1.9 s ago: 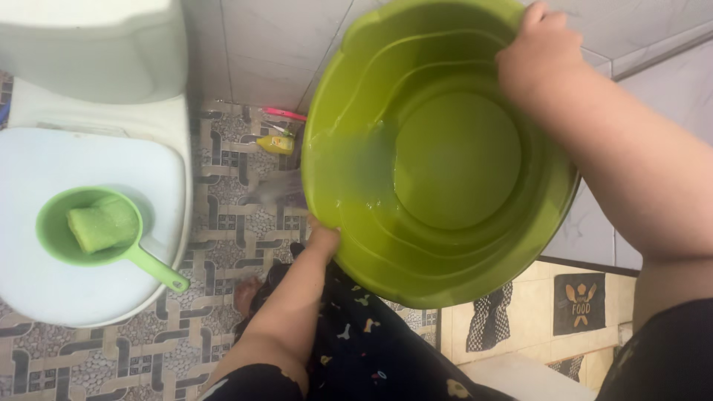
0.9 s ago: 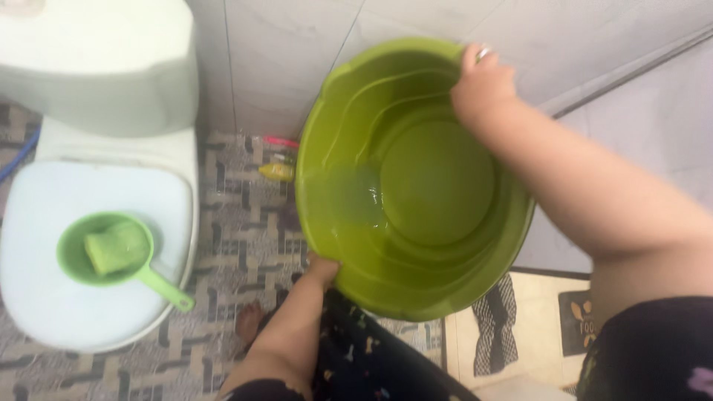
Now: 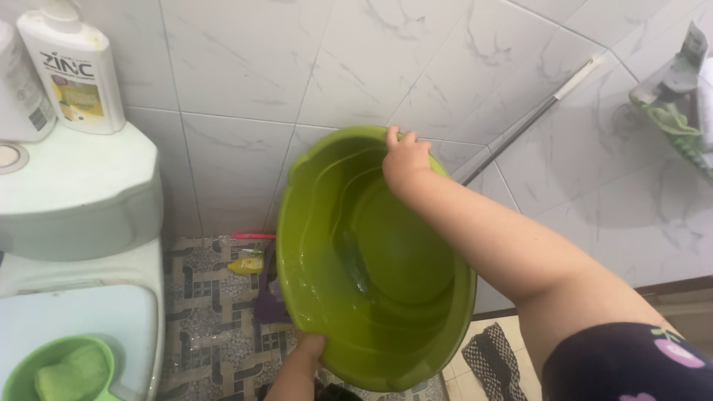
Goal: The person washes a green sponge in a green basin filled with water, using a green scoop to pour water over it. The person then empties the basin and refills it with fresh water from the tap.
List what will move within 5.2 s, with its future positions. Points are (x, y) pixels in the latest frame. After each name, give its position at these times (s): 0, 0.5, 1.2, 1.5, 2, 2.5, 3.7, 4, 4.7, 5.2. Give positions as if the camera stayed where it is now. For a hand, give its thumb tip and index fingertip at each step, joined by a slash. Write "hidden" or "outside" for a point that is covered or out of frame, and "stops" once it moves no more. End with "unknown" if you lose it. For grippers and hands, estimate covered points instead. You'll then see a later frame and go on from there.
large green plastic basin: (375, 260) (372, 249) (373, 250) (371, 252) (362, 242) (356, 213) (356, 227) (360, 243) (350, 288) (356, 264)
left hand: (324, 319)/(315, 322) (327, 291)/(324, 295) (317, 286)/(299, 272) (292, 244)/(256, 235) (293, 240)/(253, 228) (286, 254)/(250, 238) (265, 296)/(230, 280) (253, 312)/(236, 300) (262, 256)/(246, 230) (290, 240)/(262, 210)
right hand: (406, 179)/(406, 164) (405, 185)/(399, 161) (418, 196)/(411, 172) (412, 195)/(408, 172) (397, 199)/(393, 181) (359, 223)/(360, 209) (443, 214)/(422, 204) (481, 248)/(466, 229) (445, 313)/(442, 304) (419, 341)/(422, 336)

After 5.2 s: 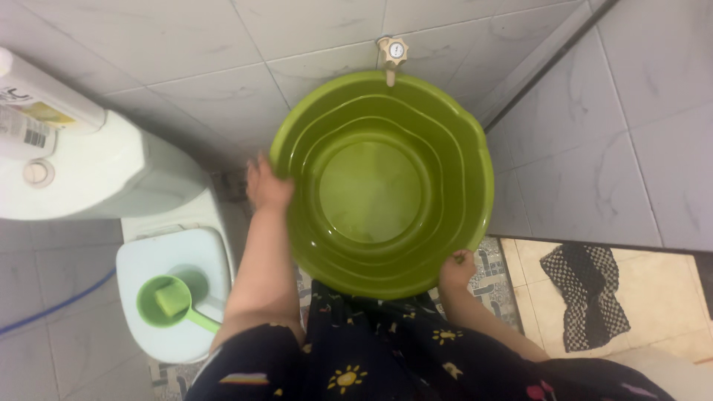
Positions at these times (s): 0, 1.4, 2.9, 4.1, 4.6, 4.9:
left hand: (293, 179)/(259, 154) (337, 207)/(323, 173) (386, 91)/(392, 91) (309, 156)/(306, 144) (348, 91)/(357, 89) (390, 93)/(398, 91)
right hand: (450, 261)/(454, 256) (381, 55)/(400, 45) (411, 129)/(403, 132) (333, 96)/(328, 96) (375, 104)/(367, 103) (404, 103)/(400, 106)

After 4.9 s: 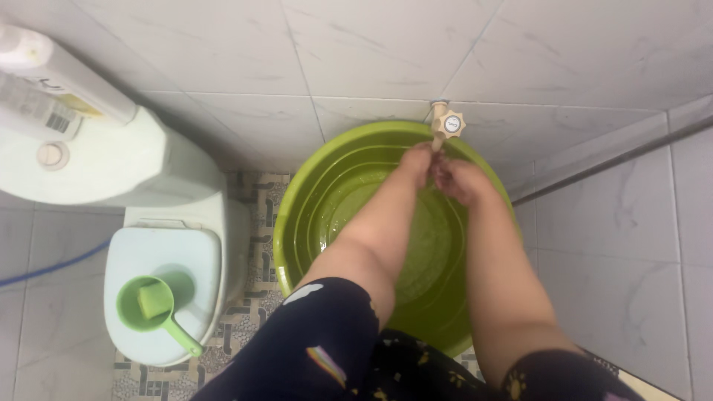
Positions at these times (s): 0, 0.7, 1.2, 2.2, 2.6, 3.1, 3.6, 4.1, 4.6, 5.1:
green water scoop: (146, 304) (146, 304) (146, 304) (146, 304) (146, 304) (146, 304) (146, 304) (146, 304) (148, 285) (158, 277)
green sponge: (155, 300) (155, 300) (155, 300) (155, 300) (155, 300) (155, 300) (155, 300) (155, 300) (156, 282) (166, 275)
left hand: (432, 145)/(441, 145) (332, 273)/(328, 257) (345, 372)/(348, 365) (413, 154)/(418, 155) (397, 147)/(404, 153) (382, 229)/(383, 211) (349, 285)/(344, 265) (197, 318)/(171, 305) (194, 315)/(185, 325) (192, 319)/(190, 324)
right hand: (443, 164)/(438, 166) (395, 192)/(387, 196) (419, 165)/(413, 163) (436, 181)/(429, 181) (417, 155)/(413, 154) (415, 242)/(414, 234) (406, 253)/(408, 237) (383, 318)/(385, 302) (372, 369)/(373, 355) (354, 359)/(352, 344)

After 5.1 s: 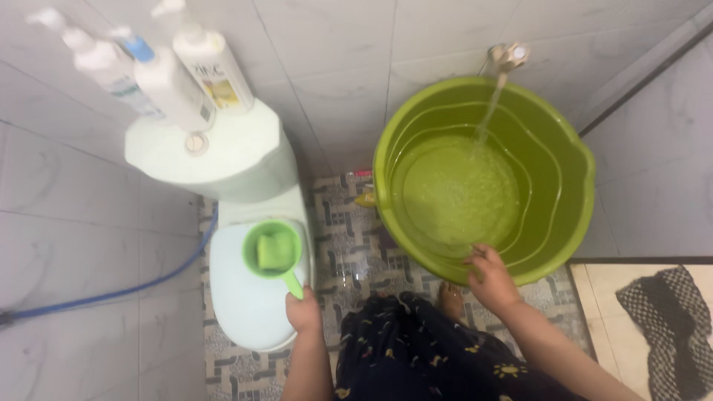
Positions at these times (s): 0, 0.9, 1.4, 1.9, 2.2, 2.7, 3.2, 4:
green water scoop: (273, 248) (445, 172) (523, 184) (531, 185) (522, 187) (473, 170) (442, 190) (433, 189)
green sponge: (275, 250) (451, 183) (481, 177) (487, 172) (522, 169) (575, 212) (576, 262) (511, 227)
left hand: (306, 282)/(303, 291) (451, 240)/(435, 248) (500, 250)/(475, 246) (510, 255)/(487, 252) (503, 251)/(483, 245) (460, 230)/(447, 218) (440, 227)/(426, 211) (439, 239)/(426, 225)
right hand: (471, 273)/(465, 261) (480, 212)/(479, 176) (485, 205)/(500, 160) (484, 193)/(510, 146) (547, 181)/(550, 160) (590, 218)/(593, 197) (593, 264)/(587, 252) (526, 224)/(522, 214)

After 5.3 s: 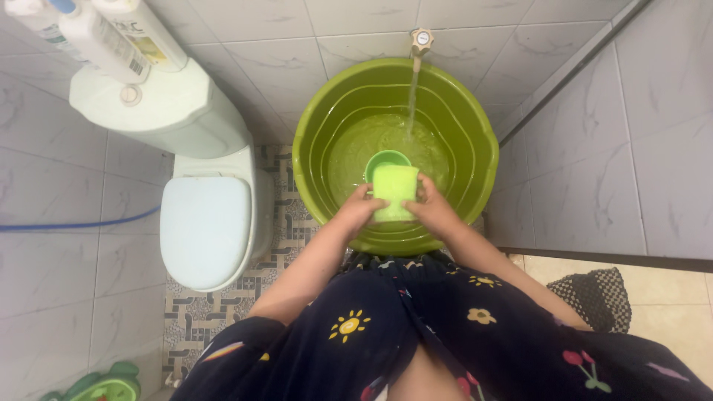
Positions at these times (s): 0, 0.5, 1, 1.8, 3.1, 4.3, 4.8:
green sponge: (394, 193) (317, 205) (271, 232) (264, 229) (258, 189) (266, 203) (266, 204)
left hand: (387, 199)/(380, 186) (312, 215)/(303, 200) (269, 241)/(256, 228) (261, 240)/(253, 226) (254, 201)/(245, 183) (262, 216)/(253, 198) (262, 216)/(254, 198)
right hand: (403, 201)/(411, 173) (408, 222)/(409, 216) (420, 253)/(414, 258) (416, 247)/(410, 250) (388, 179)/(386, 171) (411, 267)/(423, 239) (386, 259)/(391, 232)

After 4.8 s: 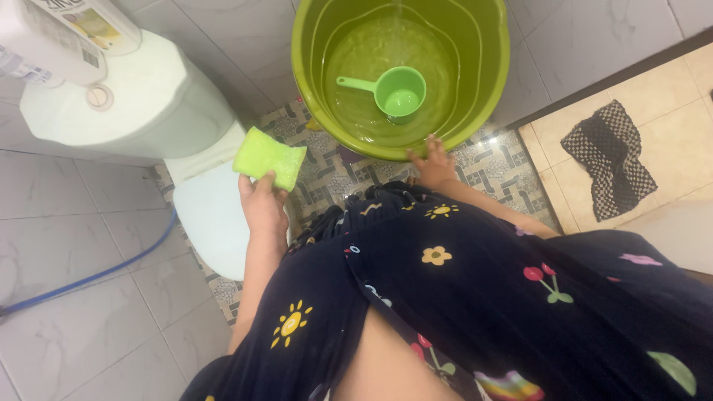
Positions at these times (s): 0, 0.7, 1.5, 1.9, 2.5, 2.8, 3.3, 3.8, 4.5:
green water scoop: (400, 92) (400, 92) (400, 92) (400, 92) (400, 92) (400, 92) (415, 76) (420, 72) (420, 72)
green sponge: (270, 159) (272, 153) (278, 135) (276, 135) (280, 142) (279, 144) (276, 154) (276, 158) (280, 148)
left hand: (270, 174)/(255, 158) (271, 166)/(255, 152) (278, 148)/(260, 136) (278, 147)/(258, 135) (282, 154)/(264, 144) (281, 157)/(264, 148) (278, 166)/(260, 156) (278, 170)/(261, 163) (283, 159)/(263, 152)
right hand: (412, 179)/(408, 150) (477, 165)/(472, 129) (490, 119)/(486, 104) (508, 76)/(490, 58) (462, 83)/(453, 71) (435, 80)/(428, 63) (418, 96)/(428, 94) (419, 121)/(421, 120) outside

